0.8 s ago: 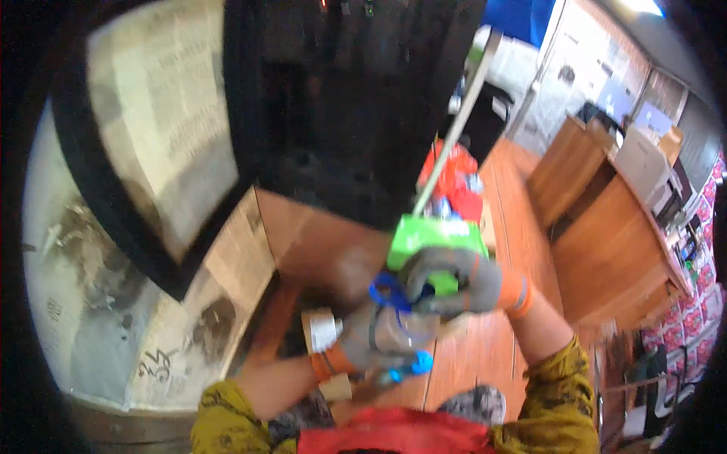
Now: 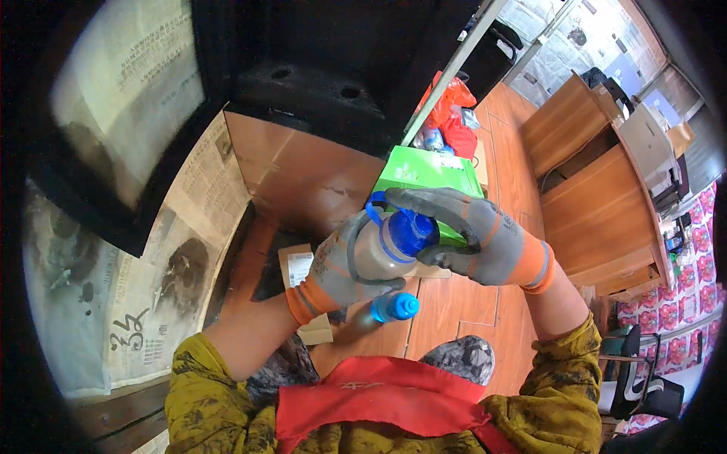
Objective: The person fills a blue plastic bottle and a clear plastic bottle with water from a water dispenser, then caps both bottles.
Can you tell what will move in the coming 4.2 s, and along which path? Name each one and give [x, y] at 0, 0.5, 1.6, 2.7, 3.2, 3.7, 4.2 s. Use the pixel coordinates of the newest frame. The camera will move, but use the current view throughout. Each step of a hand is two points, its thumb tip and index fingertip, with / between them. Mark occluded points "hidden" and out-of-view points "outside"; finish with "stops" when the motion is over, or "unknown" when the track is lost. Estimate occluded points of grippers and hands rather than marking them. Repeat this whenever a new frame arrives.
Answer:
clear plastic bottle: [383, 250] [385, 236] [385, 242] [398, 261] [384, 237] [397, 255] [388, 254]
dark blue screw cap with loop: [411, 229] [417, 200] [412, 227] [426, 245] [411, 221] [427, 237] [414, 238]
left hand: [402, 284]/[390, 221] [400, 272]/[385, 206] [406, 274]/[389, 209] [402, 299]/[402, 225] [397, 283]/[380, 206] [403, 293]/[395, 220] [399, 295]/[392, 221]
right hand: [429, 262]/[396, 196] [426, 225]/[415, 160] [425, 258]/[391, 209] [442, 277]/[402, 228] [425, 244]/[394, 209] [426, 258]/[413, 206] [435, 264]/[408, 211]

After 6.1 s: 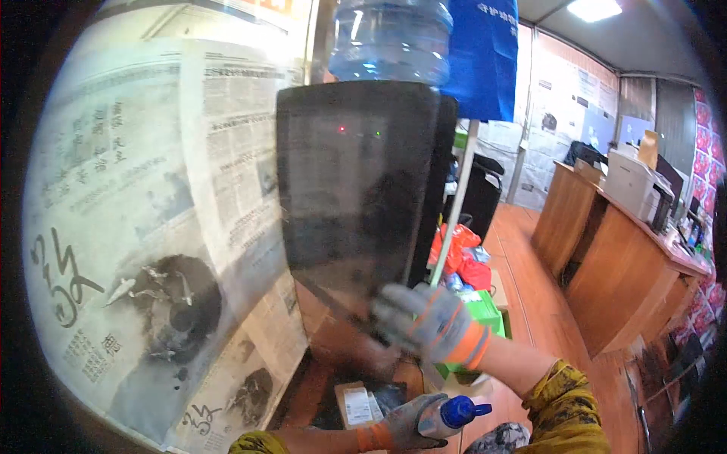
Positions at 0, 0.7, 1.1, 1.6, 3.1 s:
clear plastic bottle: [438, 420] [393, 391] [377, 395] [424, 390] hidden
dark blue screw cap with loop: [458, 411] [394, 368] [370, 375] [433, 380] hidden
blue plastic bottle: [442, 422] [442, 422] [444, 421] [465, 400] hidden
black-framed glass dispenser door: [354, 210] [345, 256] [345, 256] [345, 256] hidden
left hand: [441, 408]/[452, 396] [402, 411]/[383, 370] [390, 411]/[367, 379] [449, 402]/[411, 368] unknown
right hand: [391, 331]/[374, 307] [494, 364]/[500, 340] [435, 443]/[452, 411] [453, 434]/[448, 401] unknown

